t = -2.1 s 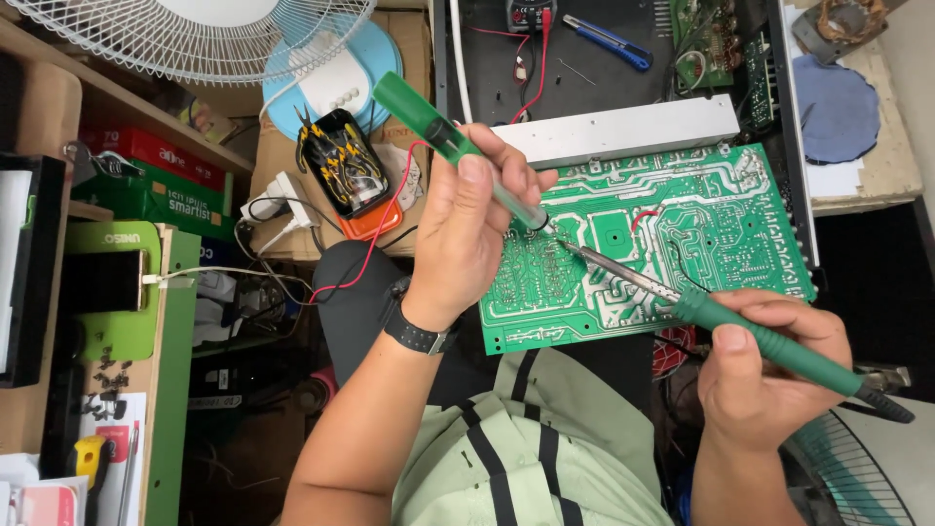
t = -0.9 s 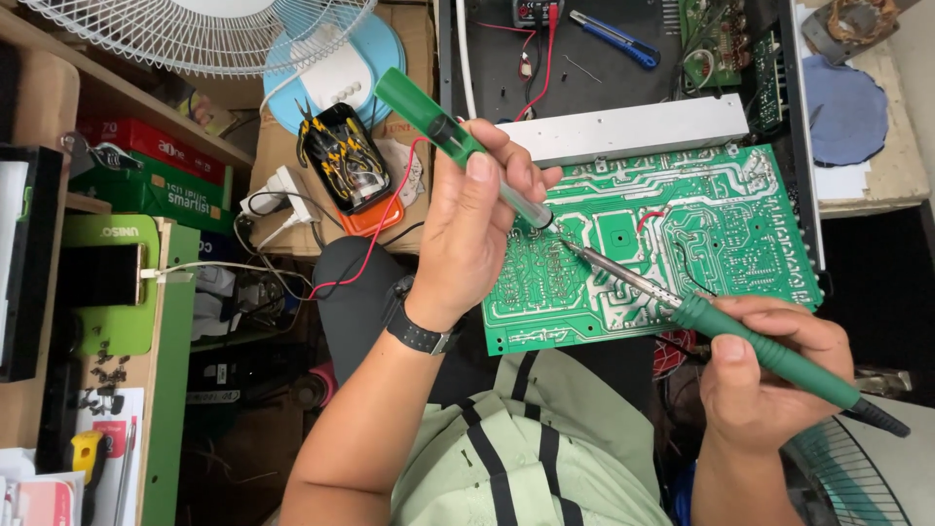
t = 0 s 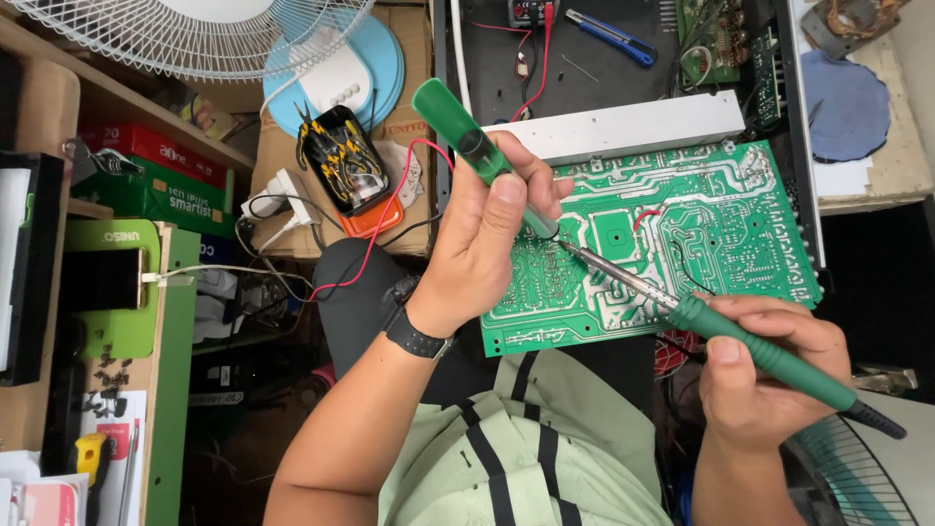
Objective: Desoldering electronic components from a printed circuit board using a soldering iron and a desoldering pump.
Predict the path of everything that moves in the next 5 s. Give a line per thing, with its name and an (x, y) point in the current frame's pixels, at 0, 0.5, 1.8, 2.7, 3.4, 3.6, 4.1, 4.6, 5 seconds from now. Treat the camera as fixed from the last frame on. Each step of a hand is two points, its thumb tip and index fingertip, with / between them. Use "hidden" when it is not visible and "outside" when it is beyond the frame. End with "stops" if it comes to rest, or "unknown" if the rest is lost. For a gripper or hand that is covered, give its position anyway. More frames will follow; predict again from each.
green and silver desoldering pump: (489, 162) (510, 162) (419, 157) (431, 173) (497, 133) stops
left hand: (510, 185)/(532, 163) (535, 186)/(556, 173) (406, 152)/(442, 141) (314, 138)/(460, 225) (521, 152)/(545, 124) (516, 149)/(543, 121) (517, 148)/(543, 122) (518, 146)/(546, 127) (519, 146)/(549, 128)
right hand: (718, 336)/(755, 322) (720, 337)/(756, 323) (747, 329)/(781, 320) (743, 333)/(777, 323) (733, 333)/(767, 322) (730, 333)/(765, 320) (723, 332)/(758, 320) (711, 343)/(753, 320) (710, 345)/(748, 329)

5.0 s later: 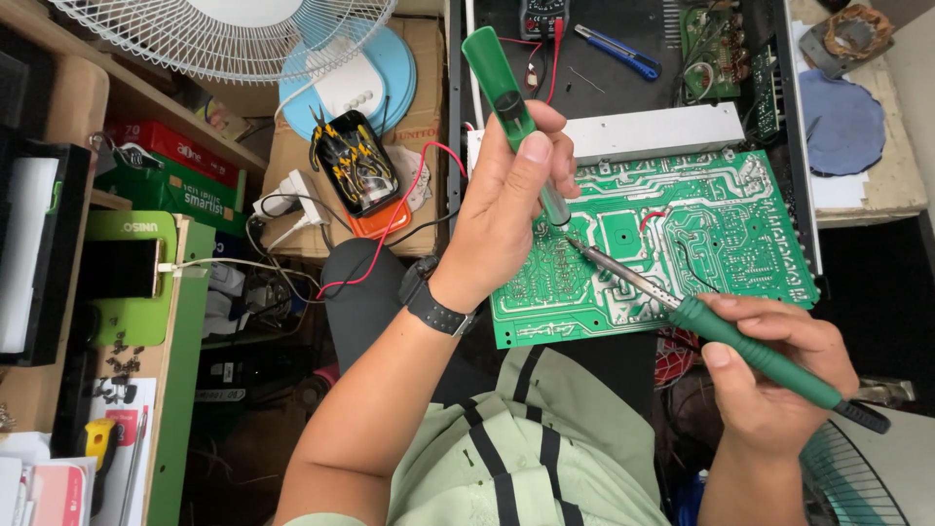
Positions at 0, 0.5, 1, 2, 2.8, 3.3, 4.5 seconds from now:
green-handled soldering iron: (726, 332) (725, 336) (724, 337) (759, 345) (785, 331) (775, 316) outside
green and silver desoldering pump: (520, 133) (525, 133) (560, 131) (598, 128) (519, 116) (460, 121) (518, 167)
left hand: (537, 142)/(564, 126) (542, 148)/(567, 132) (582, 149)/(599, 127) (619, 144)/(625, 153) (539, 126)/(561, 117) (467, 121)/(494, 114) (558, 192)/(550, 156)
right hand: (713, 342)/(750, 327) (711, 344)/(747, 329) (708, 343)/(744, 331) (752, 359)/(794, 340) (779, 344)/(817, 329) (775, 330)/(810, 313) outside

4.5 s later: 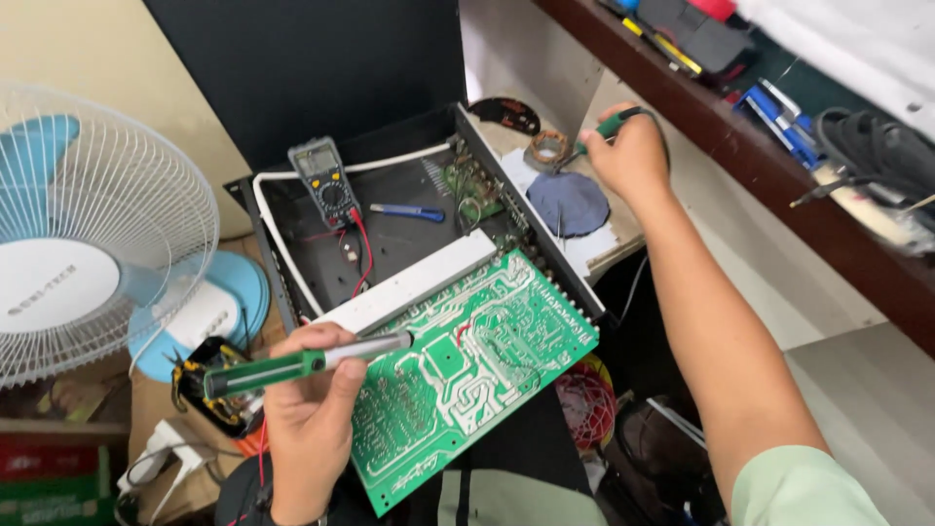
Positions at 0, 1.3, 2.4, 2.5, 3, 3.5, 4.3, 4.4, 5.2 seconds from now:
green-handled soldering iron: (605, 130) (571, 145) stops
green and silver desoldering pump: (313, 361) (331, 363) (298, 371) (297, 380) (287, 390) (301, 386) stops
metal tweezers: (560, 222) hidden (487, 349) (446, 381) (412, 428) (412, 418) stops
left hand: (356, 362)/(335, 341) (367, 366)/(350, 340) (326, 366)/(309, 349) (326, 373)/(308, 355) (313, 379)/(293, 364) (331, 372)/(302, 366) stops
right hand: (585, 133)/(599, 125) (570, 209)/(564, 214) (521, 334)/(532, 320) (460, 379)/(490, 355) (434, 396)/(450, 410) (428, 392)/(451, 414) stops

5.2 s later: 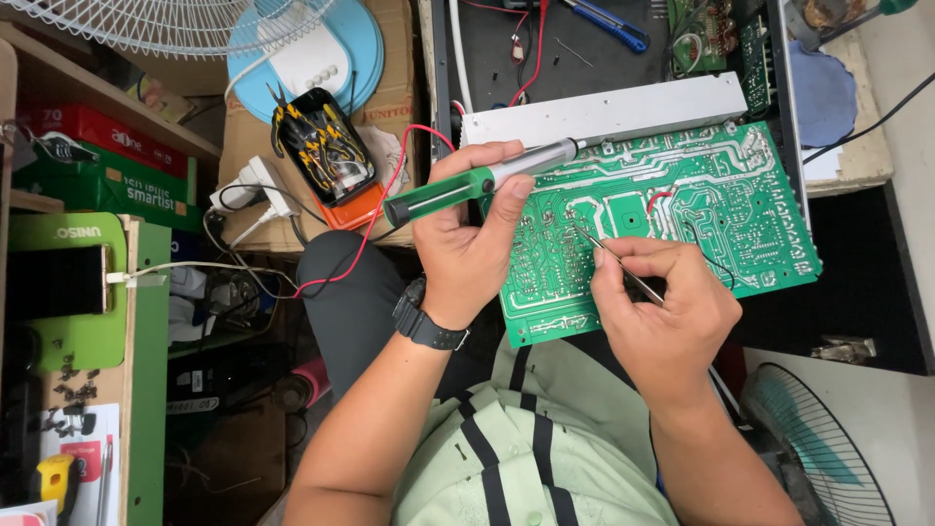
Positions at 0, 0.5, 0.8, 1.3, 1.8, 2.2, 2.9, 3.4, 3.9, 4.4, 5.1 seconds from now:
metal tweezers: (624, 269) (626, 267) (625, 266) (630, 265) (625, 264) (624, 264) (625, 264) (625, 263) (628, 268) (600, 269) (592, 265)
right hand: (605, 243)/(624, 275) (609, 241)/(631, 272) (608, 240)/(629, 272) (609, 240)/(632, 270) (608, 241)/(630, 269) (609, 240)/(629, 269) (608, 239)/(629, 268) (607, 238)/(627, 269) (611, 245)/(637, 277) (598, 258)/(594, 247) (592, 260)/(589, 246)

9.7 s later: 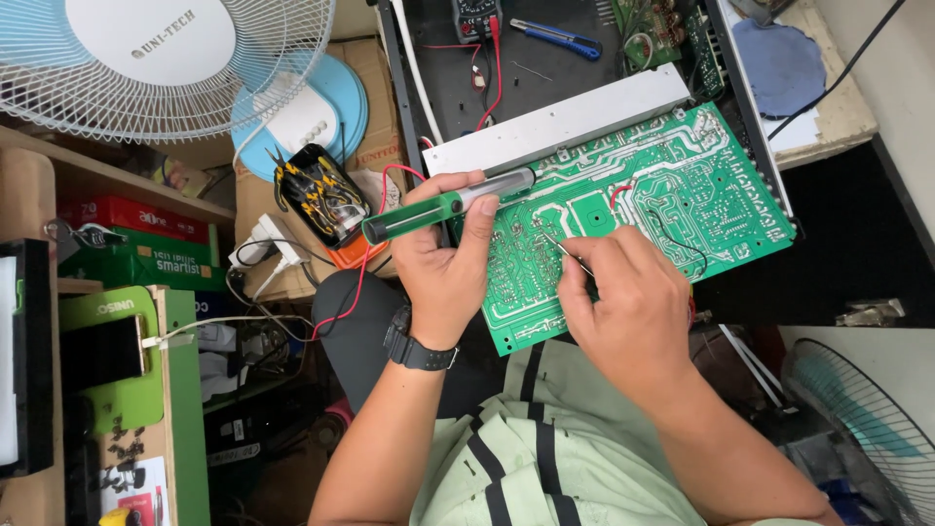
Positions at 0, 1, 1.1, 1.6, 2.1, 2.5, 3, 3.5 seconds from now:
green and silver desoldering pump: (454, 203) (399, 197) (399, 201) (643, 277) (905, 163) (761, 104) (720, 117) hidden
metal tweezers: (577, 263) (580, 245) (589, 247) (717, 250) outside (846, 118) (763, 76) hidden
left hand: (492, 197)/(465, 180) (399, 202)/(374, 175) (404, 208)/(372, 178) (650, 285)/(703, 281) (727, 312)/(771, 282) (692, 283)/(713, 252) (655, 266)/(672, 239) (476, 260)/(476, 226)
right hand: (577, 256)/(570, 250) (587, 247)/(571, 227) (593, 249)/(580, 229) (694, 257)/(682, 217) (913, 167)/outside (752, 96)/(765, 85) (755, 80)/(759, 63) (848, 205)/(833, 204)

